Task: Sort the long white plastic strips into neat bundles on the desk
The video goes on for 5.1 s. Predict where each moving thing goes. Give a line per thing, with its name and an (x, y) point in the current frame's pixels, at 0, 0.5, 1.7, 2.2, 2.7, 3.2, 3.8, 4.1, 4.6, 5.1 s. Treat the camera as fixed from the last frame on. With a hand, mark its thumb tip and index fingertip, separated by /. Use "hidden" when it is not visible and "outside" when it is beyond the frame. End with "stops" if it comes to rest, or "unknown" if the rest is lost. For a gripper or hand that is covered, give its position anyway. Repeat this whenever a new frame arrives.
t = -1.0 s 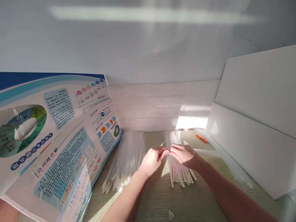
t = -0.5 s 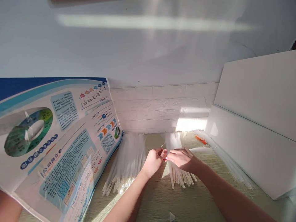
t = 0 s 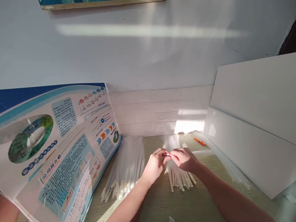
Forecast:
long translucent white plastic strip: (192, 153) (192, 153) (191, 153) (190, 155) (189, 156) (181, 147) (178, 146) (177, 147) (175, 157) (177, 161)
left hand: (170, 157)/(170, 155) (171, 159)/(169, 155) (166, 153)/(167, 154) (164, 156)/(165, 146) (162, 156)/(169, 155) (161, 155)/(164, 152) (179, 169)/(183, 175) (167, 150)/(167, 159) (170, 161)/(170, 160) (169, 162)/(173, 160)
right hand: (173, 155)/(174, 161) (172, 153)/(173, 159) (171, 154)/(174, 161) (170, 153)/(174, 161) (169, 155)/(171, 163) (172, 149)/(168, 140) (180, 144)/(173, 138) (180, 147)/(171, 140) (180, 148)/(174, 142) (179, 149)/(174, 145)

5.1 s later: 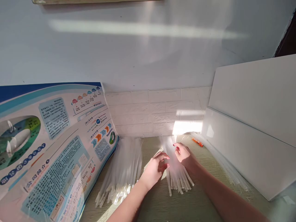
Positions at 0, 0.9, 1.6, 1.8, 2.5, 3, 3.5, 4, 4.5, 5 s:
long translucent white plastic strip: hidden hidden hidden hidden (135, 164) (147, 159) (170, 166) hidden hidden hidden
left hand: (167, 164)/(171, 162) (134, 189)/(128, 197) (134, 189)/(131, 190) (132, 189)/(133, 193) (130, 185)/(133, 181) (144, 177)/(146, 174) (177, 186)/(178, 183) (136, 192)/(132, 193) (135, 190)/(132, 193) (130, 192)/(132, 193)
right hand: (177, 150)/(173, 146) (178, 149)/(174, 149) (177, 150)/(174, 150) (177, 150)/(174, 150) (176, 151)/(173, 151) (170, 153)/(165, 147) (176, 153)/(171, 149) (178, 150)/(174, 148) stops

